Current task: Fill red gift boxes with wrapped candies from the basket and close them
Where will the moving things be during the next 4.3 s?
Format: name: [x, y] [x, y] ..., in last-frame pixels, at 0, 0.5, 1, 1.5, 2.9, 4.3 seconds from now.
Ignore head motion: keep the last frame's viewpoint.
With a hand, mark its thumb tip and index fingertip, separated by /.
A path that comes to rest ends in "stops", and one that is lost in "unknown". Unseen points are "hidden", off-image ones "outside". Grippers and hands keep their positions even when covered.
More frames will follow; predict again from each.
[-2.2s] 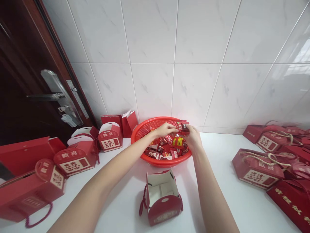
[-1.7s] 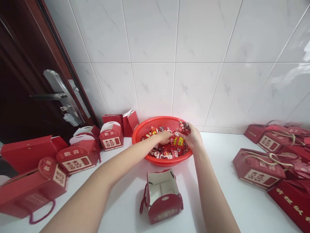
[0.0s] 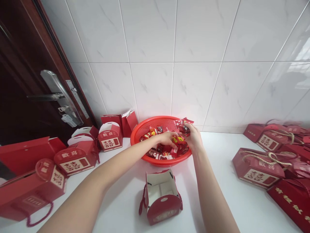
handful of red wrapped candies: [183, 126] [184, 126] [184, 126] [183, 126] [177, 129] [170, 132]
left hand: [176, 148]/[178, 138] [170, 149]/[174, 145] [171, 156]/[173, 150] [174, 132]/[172, 129] [176, 123]/[168, 129] [160, 133]/[162, 130]
right hand: [183, 122]/[186, 125] [184, 122]/[185, 124] [183, 123]/[185, 124] [183, 123]/[185, 125] [176, 127]/[178, 128] [173, 132]/[173, 130]

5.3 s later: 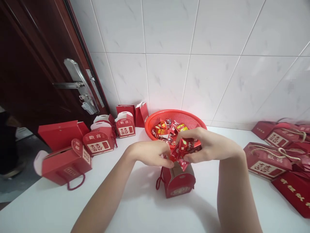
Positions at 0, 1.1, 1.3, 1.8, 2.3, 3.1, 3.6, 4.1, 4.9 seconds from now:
small red gift box with round gold emblem: [178, 179] [176, 178] [176, 178] [174, 177] [171, 171] [169, 170] [168, 174] [164, 177] [161, 176]
handful of red wrapped candies: [185, 150] [175, 153] [174, 156] [171, 164] [166, 172] [166, 172] [166, 172] hidden hidden
left hand: [172, 166]/[162, 164] [159, 176]/[165, 161] [158, 176]/[164, 161] [156, 175]/[165, 161] unknown
right hand: [185, 157]/[183, 156] [176, 165]/[171, 159] [172, 171]/[166, 159] [170, 168]/[172, 159] [176, 164]/[168, 165] [185, 169]/[184, 163] [171, 177]/[174, 162] [165, 185]/[168, 173] [161, 189]/[167, 190]

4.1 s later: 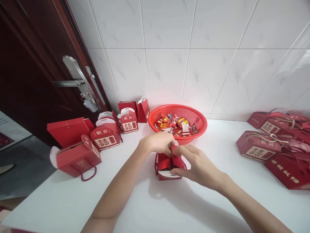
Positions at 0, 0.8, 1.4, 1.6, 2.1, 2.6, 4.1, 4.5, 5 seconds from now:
small red gift box with round gold emblem: [170, 164] [167, 164] [167, 165] [167, 165] [168, 165] [167, 168] [175, 173] stops
left hand: [172, 157]/[170, 155] [165, 153]/[169, 150] [161, 150]/[165, 150] [161, 150]/[167, 149] [160, 151]/[163, 142] [159, 152]/[164, 149] [171, 158]/[173, 156] [162, 168]/[159, 160] [143, 162]/[146, 156]
right hand: [172, 169]/[174, 159] [169, 172]/[174, 173] [169, 173]/[173, 174] [170, 172]/[173, 174] [171, 179]/[168, 173] [172, 171]/[173, 173] [176, 162]/[172, 159] [177, 163]/[174, 161] [179, 163]/[176, 162]

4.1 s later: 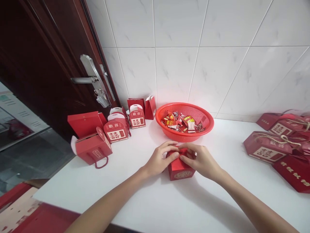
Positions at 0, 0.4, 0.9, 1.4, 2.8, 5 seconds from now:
small red gift box with round gold emblem: [181, 166] [181, 165] [182, 166] [182, 166] [187, 162] hidden
left hand: [177, 152]/[179, 151] [169, 161]/[166, 154] [152, 152]/[154, 148] [179, 165]/[179, 147] [182, 167]/[182, 146] [131, 126]/[133, 124]
right hand: [183, 156]/[178, 153] [183, 157]/[180, 156] [185, 158]/[182, 156] [184, 155]/[179, 154] [189, 154]/[187, 145] unknown

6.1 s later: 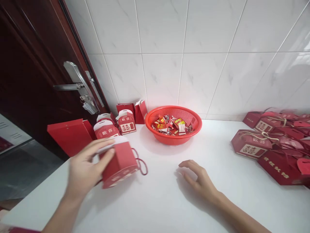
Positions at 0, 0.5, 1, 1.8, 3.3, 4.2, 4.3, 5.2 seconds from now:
red double-happiness gift box with cord handles: [118, 163] [178, 165] [177, 169] [176, 173] [174, 173] [176, 164] [177, 162] [175, 161]
left hand: [113, 149]/[113, 145] [184, 161]/[187, 145] [175, 154]/[186, 142] [167, 155]/[188, 147] [168, 191]/[175, 146] [169, 176]/[172, 139] [170, 175]/[171, 140] [162, 139]/[171, 128]
right hand: [184, 171]/[179, 170] [188, 166]/[190, 151] [183, 173]/[184, 151] [183, 178]/[178, 151] [198, 165]/[190, 157] [189, 171]/[192, 149] [192, 169]/[195, 147] [193, 158]/[189, 156]

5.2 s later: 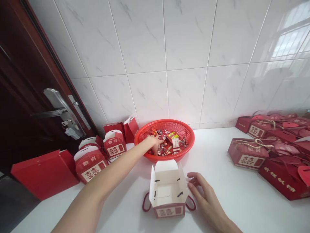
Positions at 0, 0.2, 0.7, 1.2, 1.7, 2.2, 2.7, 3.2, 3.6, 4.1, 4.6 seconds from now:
dark red wrapped candy: hidden hidden [165, 132] [168, 125] [196, 168] [194, 174] [195, 178] stops
left hand: [155, 159]/[164, 144] [163, 145]/[163, 140] [161, 136]/[165, 133] [173, 126]/[171, 128] [193, 167]/[204, 168] [161, 150]/[162, 147] [162, 153]/[166, 150] [164, 143]/[168, 141] [168, 158]/[171, 152] [168, 157]/[176, 152] [174, 142]/[175, 142]
right hand: [189, 181]/[186, 178] [188, 183]/[186, 181] [186, 181]/[183, 180] [185, 181]/[184, 180] [203, 162]/[193, 163] [192, 171]/[192, 175] [192, 176]/[191, 176] [191, 174]/[192, 174] [190, 175]/[193, 177] stops

